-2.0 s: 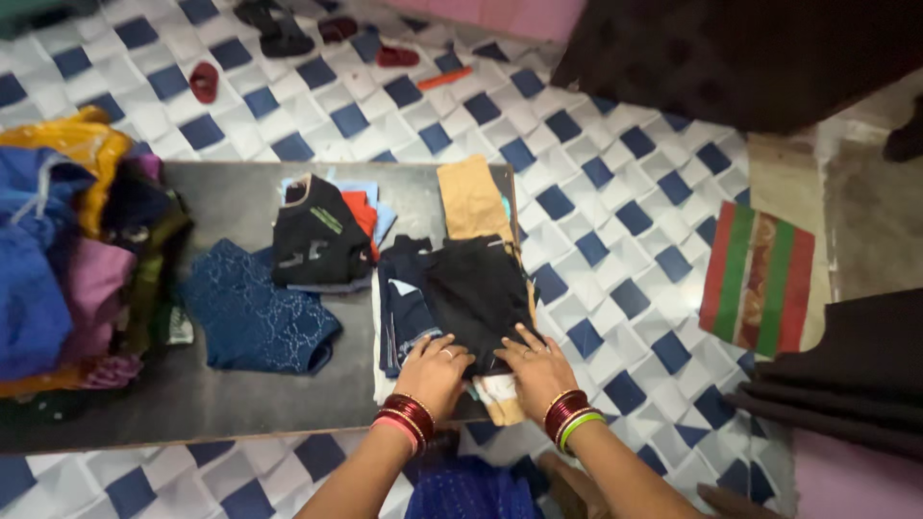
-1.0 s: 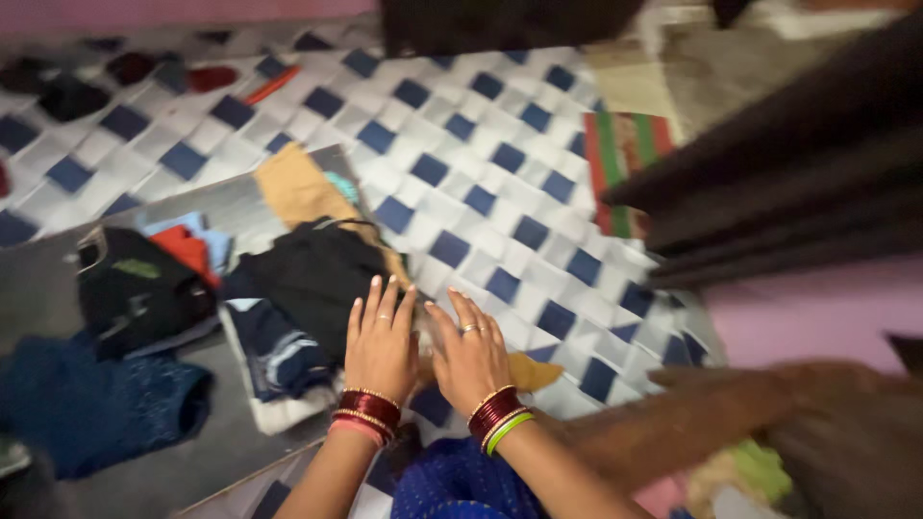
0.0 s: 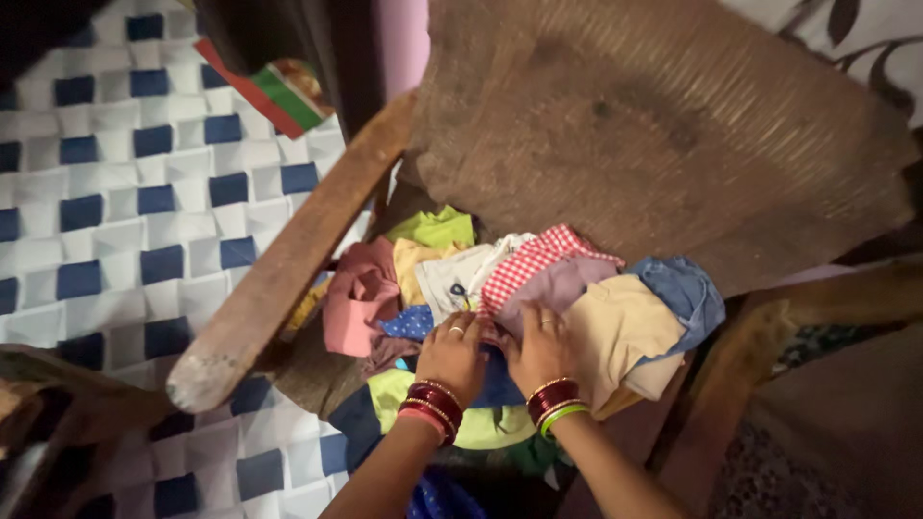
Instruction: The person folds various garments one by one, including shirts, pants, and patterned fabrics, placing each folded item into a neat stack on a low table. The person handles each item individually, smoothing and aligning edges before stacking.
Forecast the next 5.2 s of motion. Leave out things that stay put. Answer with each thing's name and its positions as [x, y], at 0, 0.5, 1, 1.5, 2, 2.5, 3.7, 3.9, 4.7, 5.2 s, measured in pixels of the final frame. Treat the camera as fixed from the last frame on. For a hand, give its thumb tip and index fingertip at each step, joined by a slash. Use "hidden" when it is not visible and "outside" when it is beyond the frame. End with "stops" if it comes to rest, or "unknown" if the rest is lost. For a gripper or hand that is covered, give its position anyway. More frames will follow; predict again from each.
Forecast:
mauve shorts: [562, 285] [573, 280] [557, 277] [413, 453] outside outside outside outside outside outside
left hand: [483, 357]/[480, 317] [511, 367]/[506, 328] [568, 327]/[518, 239] outside/[232, 398] outside outside outside outside outside outside
right hand: [505, 335]/[521, 297] [551, 319]/[564, 301] [561, 266]/[550, 252] [480, 357]/[462, 281] outside/[51, 368] outside unknown

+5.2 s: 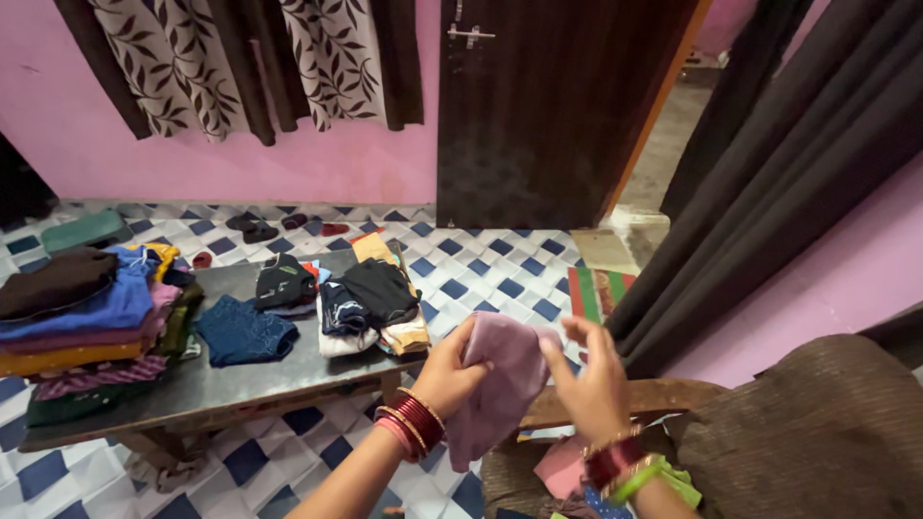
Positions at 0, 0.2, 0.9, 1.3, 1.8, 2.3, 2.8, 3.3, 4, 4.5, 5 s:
mauve shorts: [500, 378] [488, 368] [391, 320] [380, 262] [389, 284] [374, 297] stops
left hand: [491, 365]/[498, 325] [470, 357]/[483, 320] [377, 298]/[368, 275] [356, 263]/[361, 252] [366, 307]/[375, 294] [391, 303]/[385, 276] [420, 306]/[423, 284] [566, 450]/[574, 419] outside outside [752, 507]/outside
right hand: [543, 348]/[560, 328] [532, 331]/[532, 334] [393, 301]/[391, 292] [396, 256]/[382, 251] [395, 316]/[388, 295] [391, 308]/[395, 293] [421, 318]/[432, 296] [572, 460]/[592, 428] outside outside outside

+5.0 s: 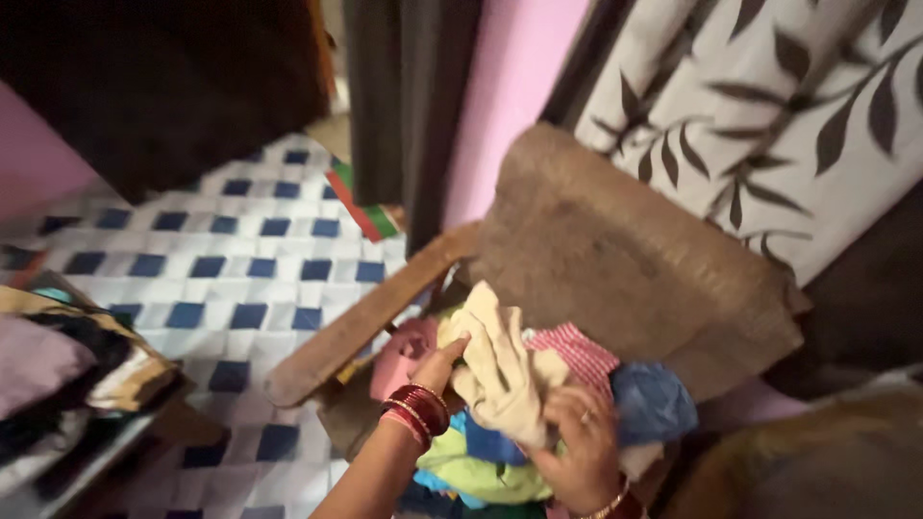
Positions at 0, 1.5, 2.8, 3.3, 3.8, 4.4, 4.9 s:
cream pants: [498, 363] outside outside outside [76, 470] [32, 434] outside
left hand: [473, 328]/[492, 338] outside outside outside/[101, 459] [131, 511]/[115, 460] [111, 441]/[22, 387] outside
right hand: [526, 430]/[545, 413] [311, 401]/[323, 353] outside/[153, 505] outside/[125, 482] [164, 265]/[141, 212] [205, 319]/[192, 260] outside

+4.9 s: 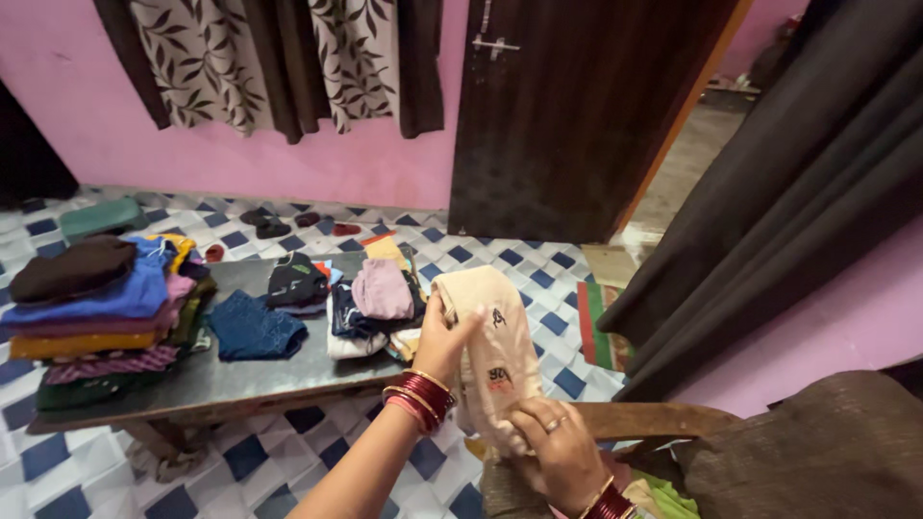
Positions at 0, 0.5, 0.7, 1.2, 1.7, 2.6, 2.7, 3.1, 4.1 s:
cream pants: [490, 346] [469, 392] [420, 361] [354, 302] [390, 280] [378, 287] stops
left hand: [479, 312]/[460, 277] [464, 380]/[476, 338] [403, 338]/[403, 310] [361, 280]/[387, 305] [382, 281]/[363, 263] [400, 287]/[394, 263] [399, 291]/[392, 266] [397, 299]/[392, 274] outside/[712, 518]
right hand: [514, 456]/[513, 417] [491, 381]/[485, 333] [435, 334]/[436, 319] [362, 298]/[351, 289] [392, 297]/[382, 289] [388, 319]/[395, 301] [389, 316]/[394, 299] [386, 320]/[395, 306] outside

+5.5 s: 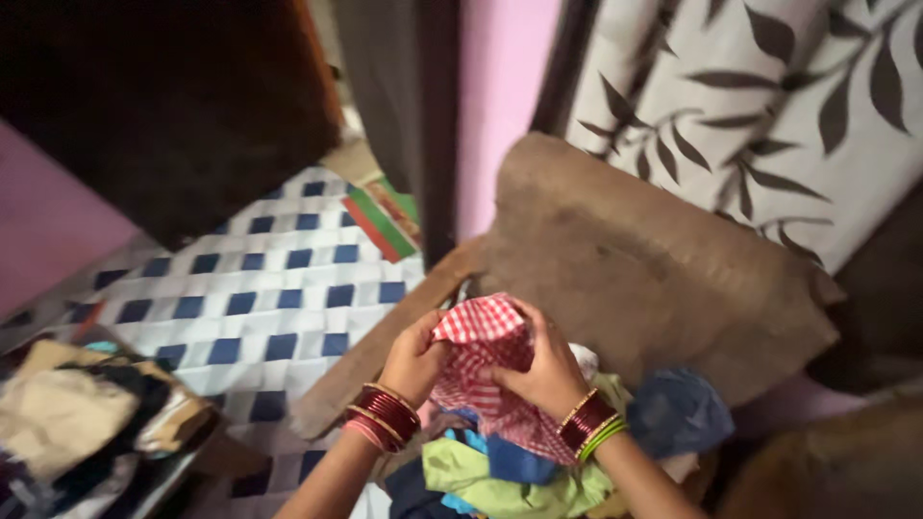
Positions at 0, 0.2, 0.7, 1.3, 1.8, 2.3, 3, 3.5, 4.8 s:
red and white checkered shirt: [487, 368] [400, 377] outside outside outside outside outside outside outside
left hand: [455, 341]/[468, 321] [356, 352]/[370, 323] outside outside outside outside outside outside outside
right hand: [486, 367]/[519, 300] [432, 412]/[430, 371] [243, 447]/[235, 435] outside/[42, 518] outside outside outside outside outside

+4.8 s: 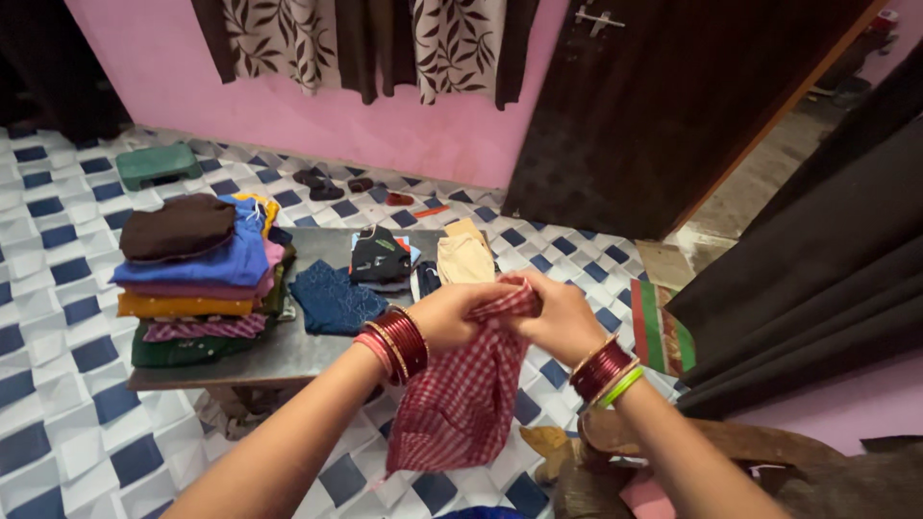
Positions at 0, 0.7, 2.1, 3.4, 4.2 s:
red and white checkered shirt: [464, 382] [472, 377] [507, 302] [486, 296] [396, 223]
left hand: [487, 323]/[521, 285] [478, 324]/[484, 297] [520, 392]/[479, 338] [468, 287]/[459, 269] [388, 234]/[373, 207]
right hand: [501, 318]/[502, 281] [512, 323]/[526, 316] [556, 274]/[548, 265] [512, 285]/[504, 265] [422, 228]/[408, 218]

